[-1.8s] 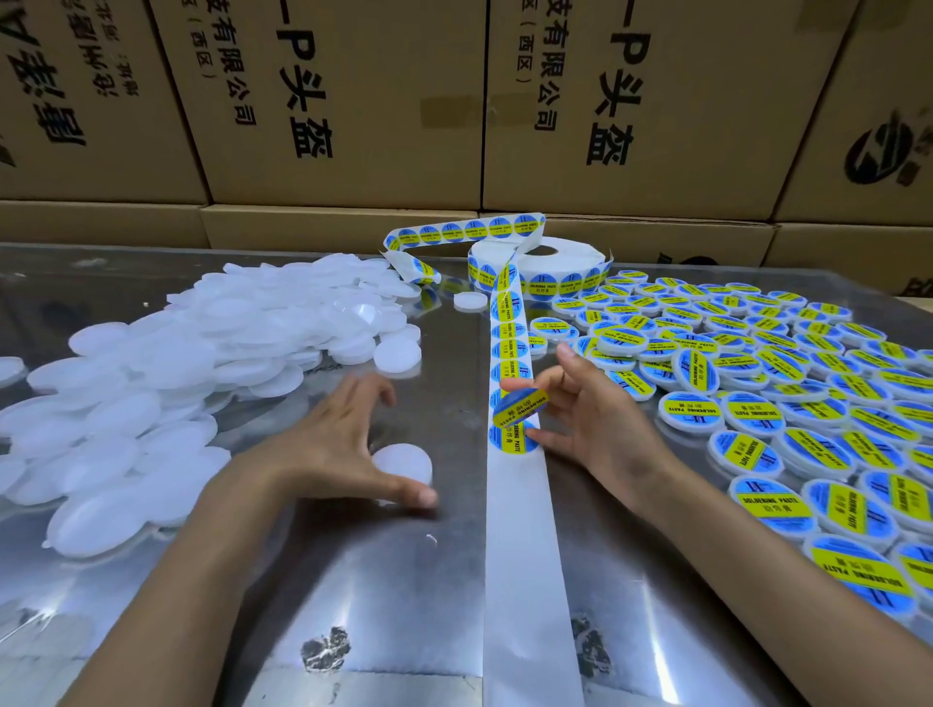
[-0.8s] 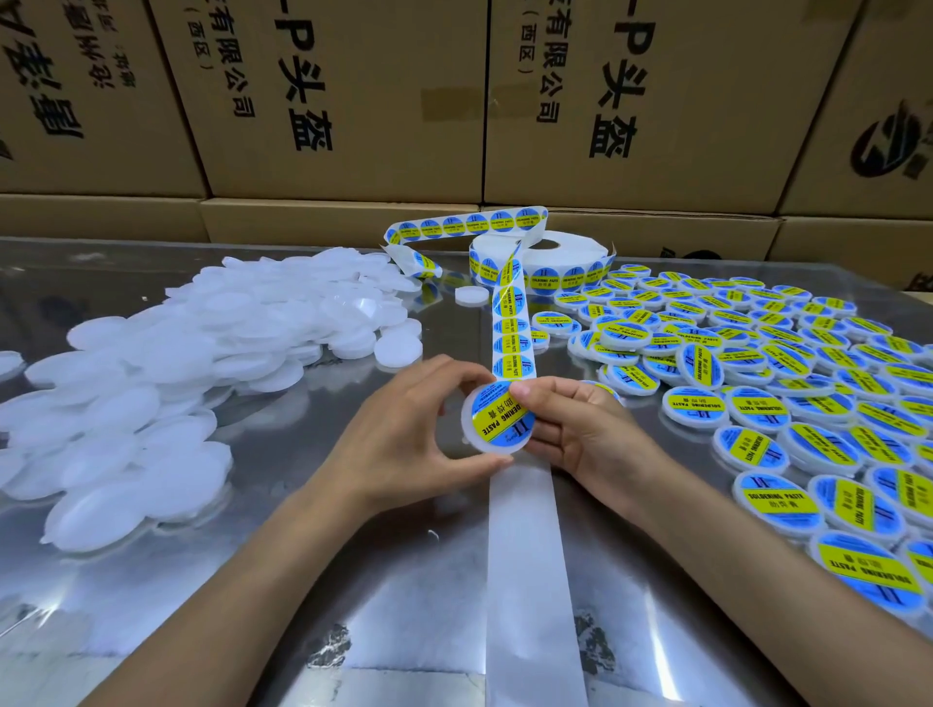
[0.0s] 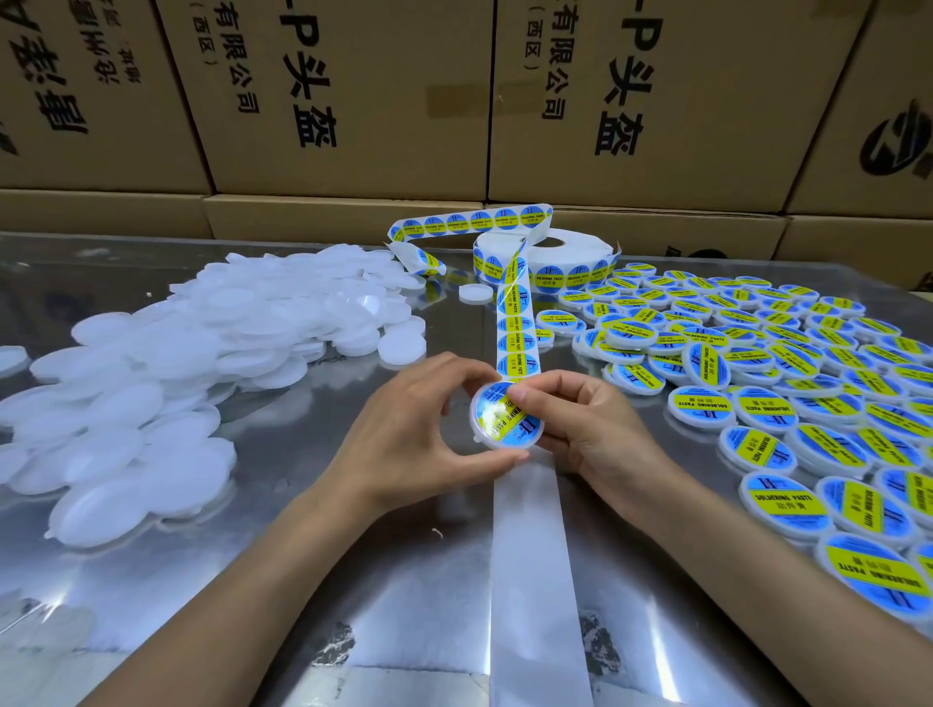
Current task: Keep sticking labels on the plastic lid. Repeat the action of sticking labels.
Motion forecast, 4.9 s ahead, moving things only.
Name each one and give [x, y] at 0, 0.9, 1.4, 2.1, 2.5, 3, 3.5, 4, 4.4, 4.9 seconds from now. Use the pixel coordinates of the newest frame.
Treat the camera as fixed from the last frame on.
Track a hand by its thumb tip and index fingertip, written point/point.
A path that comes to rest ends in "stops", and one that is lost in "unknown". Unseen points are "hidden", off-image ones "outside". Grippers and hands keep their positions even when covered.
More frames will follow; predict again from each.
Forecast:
round white plastic lid: [506, 415] [523, 408] [519, 417] [578, 439] [601, 429] [632, 416] stops
round white plastic lid: [402, 347] [402, 347] [402, 347] [405, 347] [408, 349] [455, 416] [459, 430] [457, 434] stops
long white backing strip of labels: [525, 472] [525, 472] [525, 472] [525, 472] [525, 472] [522, 465] [526, 492] [521, 482] [522, 489] [523, 473]
round blue and yellow label: [506, 415] [522, 405] [518, 417] [578, 436] [601, 426] [633, 413] stops
round blue and yellow label: [521, 430] [521, 430] [521, 430] [521, 430] [521, 430] [521, 430] [521, 464] [513, 444] [518, 455] [568, 429]
left hand: [527, 451]/[507, 386] [537, 442]/[514, 372] [540, 458]/[515, 376] [446, 369]/[411, 327] [443, 365]/[416, 334] [473, 438]/[470, 391] [508, 455]/[496, 406] [518, 457]/[497, 431] [520, 466]/[498, 440] [527, 502]/[515, 426]
right hand: [511, 397]/[509, 400] [484, 401]/[474, 420] [507, 373]/[486, 417] [547, 390]/[556, 408] [563, 397]/[564, 405] [525, 418]/[515, 395] [504, 455]/[502, 414] [502, 443]/[508, 419] [495, 425]/[514, 437] [574, 327]/[564, 408]

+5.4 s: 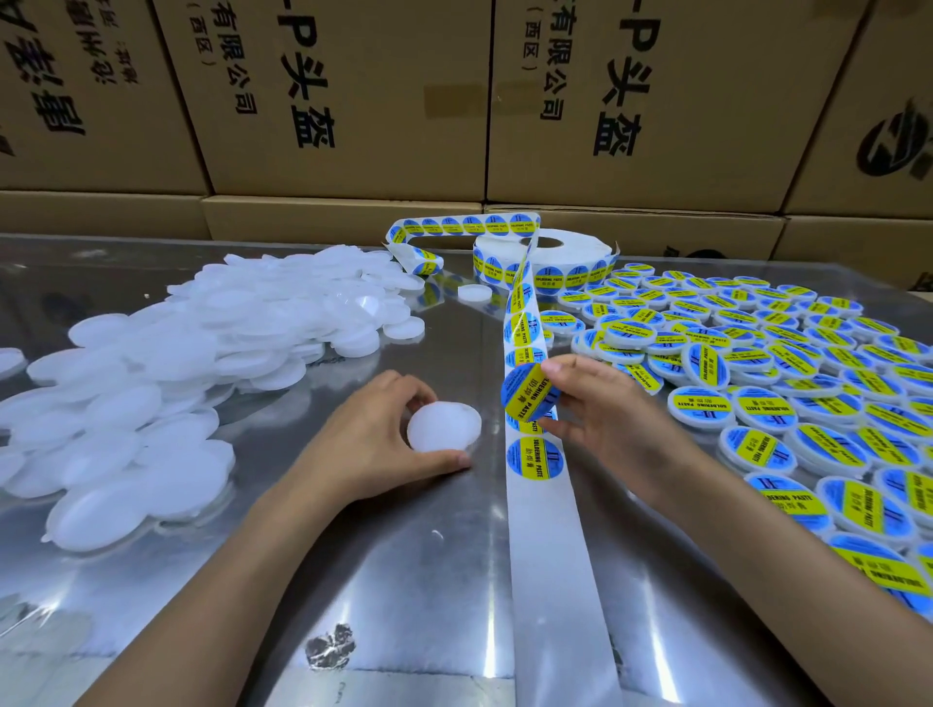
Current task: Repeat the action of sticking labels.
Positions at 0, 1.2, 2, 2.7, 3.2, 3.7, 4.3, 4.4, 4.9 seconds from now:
round white plastic lid: [442, 429] [507, 416] [520, 419] [528, 420] [582, 422] [590, 416] [600, 407] stops
long white backing strip of labels: [539, 488] [539, 488] [539, 488] [539, 488] [541, 488] [517, 487] stops
round blue and yellow label: [529, 392] [511, 416] [520, 417] [529, 419] [582, 422] [590, 414] [601, 404] stops
round blue and yellow label: [535, 458] [535, 458] [535, 458] [535, 458] [535, 458] [518, 460] [519, 460] [519, 459] [516, 446]
left hand: [470, 461]/[440, 406] [521, 454]/[506, 382] [532, 456]/[513, 387] [551, 459]/[522, 383] [533, 483]/[526, 435] [492, 458]/[499, 447] [505, 478]/[504, 440] [504, 478]/[503, 429] [505, 479]/[501, 437]
right hand: [545, 373]/[533, 379] [518, 394]/[502, 404] [488, 428]/[494, 341] [537, 344]/[528, 447] [576, 375]/[614, 425] [540, 392]/[557, 410] [516, 454]/[512, 416] [512, 467]/[507, 414] [508, 456]/[510, 425]

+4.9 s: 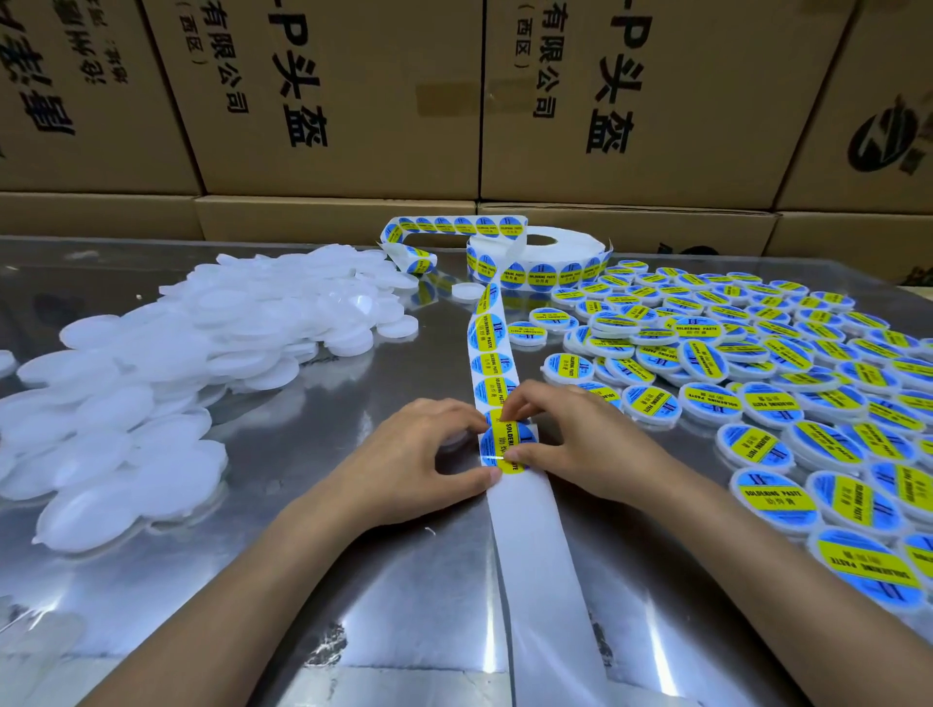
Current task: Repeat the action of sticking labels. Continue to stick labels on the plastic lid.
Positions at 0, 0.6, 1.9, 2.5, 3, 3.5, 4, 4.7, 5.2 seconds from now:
round white plastic lid: hidden hidden [487, 405] [489, 406] [490, 401] [508, 401] [512, 399] [544, 361] [637, 370]
round blue and yellow label: [507, 442] [516, 451] [492, 405] [491, 406] [490, 401] [509, 398] [512, 399] [544, 361] [636, 370]
left hand: [498, 475]/[494, 433] [508, 484]/[506, 433] [462, 370]/[502, 401] [469, 370]/[508, 401] [466, 370]/[506, 392] [481, 375]/[523, 400] [530, 415]/[538, 410] [451, 366]/[455, 377] [370, 395]/[313, 372]
right hand: [501, 452]/[503, 422] [498, 408]/[508, 433] [517, 386]/[510, 395] [513, 385]/[508, 398] [498, 384]/[505, 379] [459, 420]/[482, 400] [526, 350]/[539, 415] [559, 339]/[560, 374] [630, 371]/[662, 356]

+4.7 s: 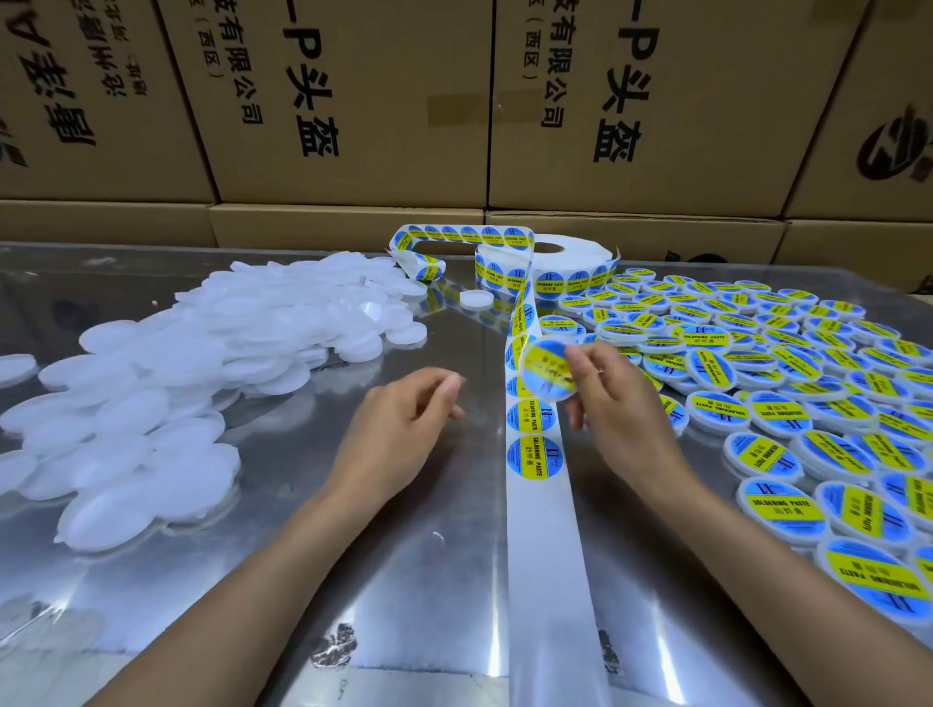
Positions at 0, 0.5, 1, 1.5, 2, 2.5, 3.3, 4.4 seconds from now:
round white plastic lid: [551, 369] [644, 378] [643, 392] [641, 409] stops
round white plastic lid: hidden hidden [367, 397] [452, 411] [453, 471] [453, 471] [453, 471] [490, 420]
long white backing strip of labels: [538, 487] [538, 487] [538, 487] [529, 485] [526, 478] [519, 485] [520, 470] [536, 485]
round blue and yellow label: [551, 369] [643, 378] [642, 392] [641, 407] stops
round blue and yellow label: [535, 458] [535, 458] [535, 458] [524, 454] [522, 441] [513, 455] [577, 441] [496, 417]
round blue and yellow label: hidden hidden hidden hidden hidden hidden [509, 425] [532, 456]
left hand: [459, 373]/[464, 383] [379, 401]/[324, 377] [387, 404]/[380, 402] [444, 386]/[445, 398] [479, 424]/[475, 407] [507, 457]/[512, 438] [508, 434]/[515, 441] [511, 464]/[500, 385]
right hand: [567, 347]/[567, 382] [637, 379]/[669, 365] [600, 370]/[594, 367] [512, 468]/[506, 418] [510, 447]/[504, 401] [498, 455]/[512, 440] [575, 341]/[568, 422] [520, 405]/[506, 409]

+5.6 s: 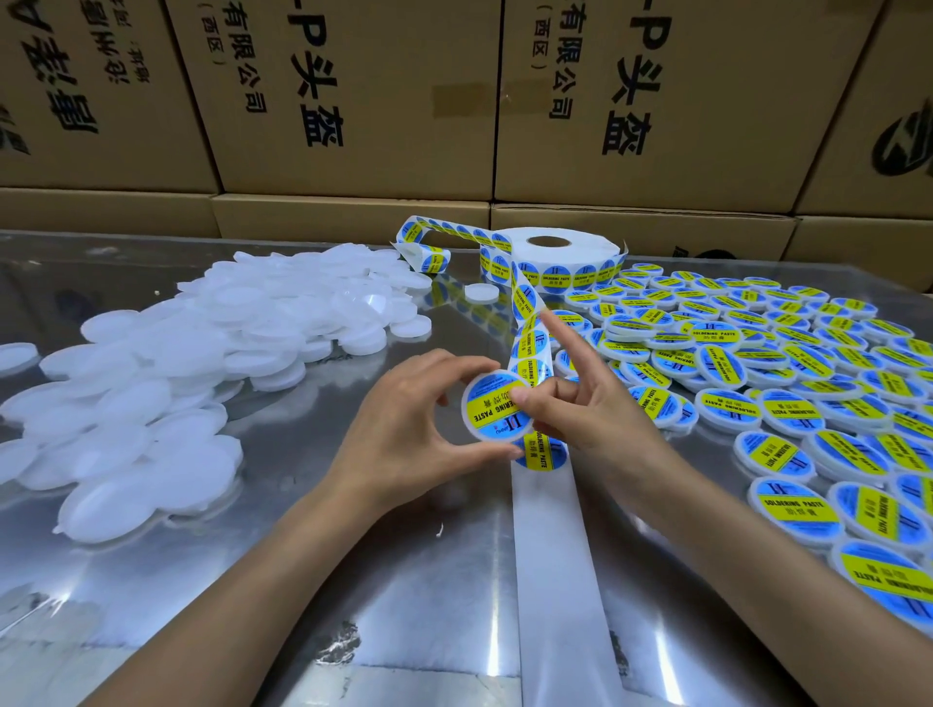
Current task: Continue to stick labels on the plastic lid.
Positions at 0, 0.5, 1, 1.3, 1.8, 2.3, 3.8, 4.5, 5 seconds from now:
round white plastic lid: [497, 407] [528, 409] [529, 413] [525, 406] [638, 386] hidden hidden hidden hidden
round white plastic lid: hidden hidden hidden hidden hidden hidden hidden [452, 388] [446, 407]
long white backing strip of labels: [544, 480] [544, 480] [544, 480] [544, 480] [544, 480] [544, 480] [542, 482] [535, 486] [529, 497]
round blue and yellow label: [499, 407] [528, 407] [529, 413] [525, 406] [638, 383] hidden hidden hidden hidden
round blue and yellow label: [541, 450] [541, 450] [541, 450] [541, 450] [541, 450] [541, 450] [536, 460] [529, 460] [524, 470]
left hand: [530, 452]/[506, 366] [544, 449]/[522, 381] [550, 452]/[520, 379] [493, 392]/[480, 348] [333, 384]/[289, 348] [376, 394]/[344, 383] [327, 330]/[314, 325] [476, 416]/[470, 382] [478, 407]/[473, 384]
right hand: [509, 394]/[522, 327] [483, 409]/[499, 432] [552, 340]/[498, 415] [527, 377]/[539, 418] [615, 368]/[629, 366] [576, 375]/[577, 355] [522, 424]/[513, 390] [519, 433]/[512, 386] [510, 457]/[502, 417]

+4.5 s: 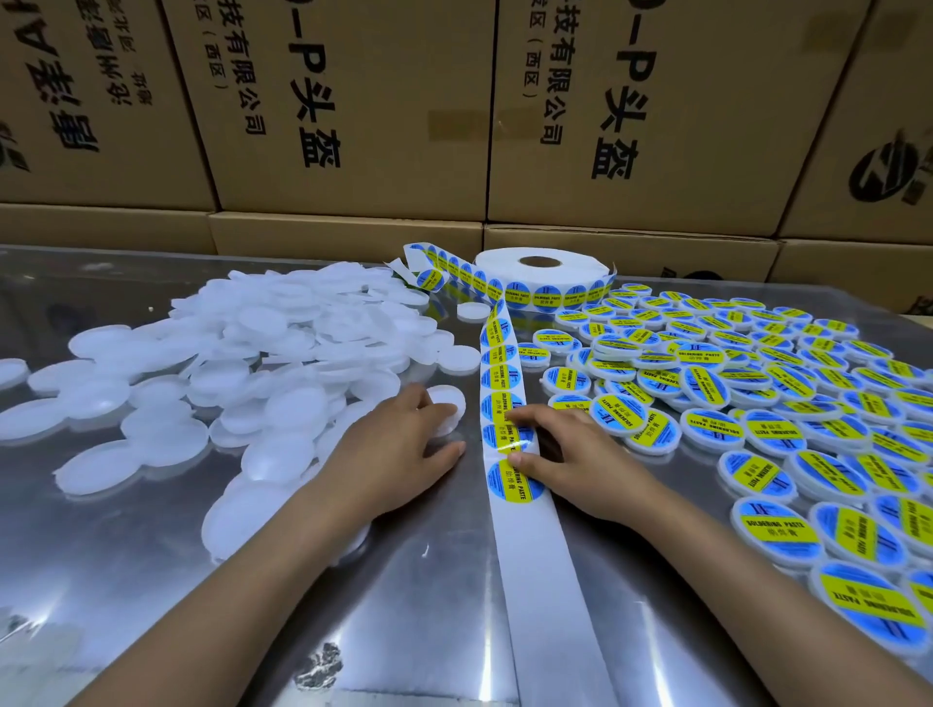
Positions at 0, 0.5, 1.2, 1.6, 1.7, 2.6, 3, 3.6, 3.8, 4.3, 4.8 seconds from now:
round white plastic lid: [442, 407] [434, 426] hidden hidden hidden [458, 398] [494, 415] [504, 419] [505, 419] [504, 410] [532, 414]
long white backing strip of labels: [520, 506] [514, 518] [496, 497] [506, 499] [523, 490] [506, 499] stops
round blue and yellow label: [516, 480] [511, 489] [495, 465] [506, 469] [541, 455] [516, 404] [507, 411] [506, 418] [506, 418] [504, 409] [532, 413]
left hand: [464, 435]/[459, 401] [466, 426]/[462, 403] [497, 463]/[478, 464] [524, 498]/[513, 467] [521, 492]/[518, 465] [450, 374]/[465, 386] [480, 386]/[505, 396] [487, 390]/[514, 404] [488, 389]/[517, 404] [484, 386]/[517, 393] [499, 392]/[541, 402]
right hand: [506, 452]/[501, 405] [497, 477]/[491, 437] [486, 458]/[490, 434] [492, 436]/[501, 443] [523, 381]/[512, 419] [540, 392]/[527, 390] [527, 397]/[517, 403] [520, 400]/[514, 403] [514, 401]/[512, 401] [512, 390]/[543, 323] [501, 385]/[512, 421]

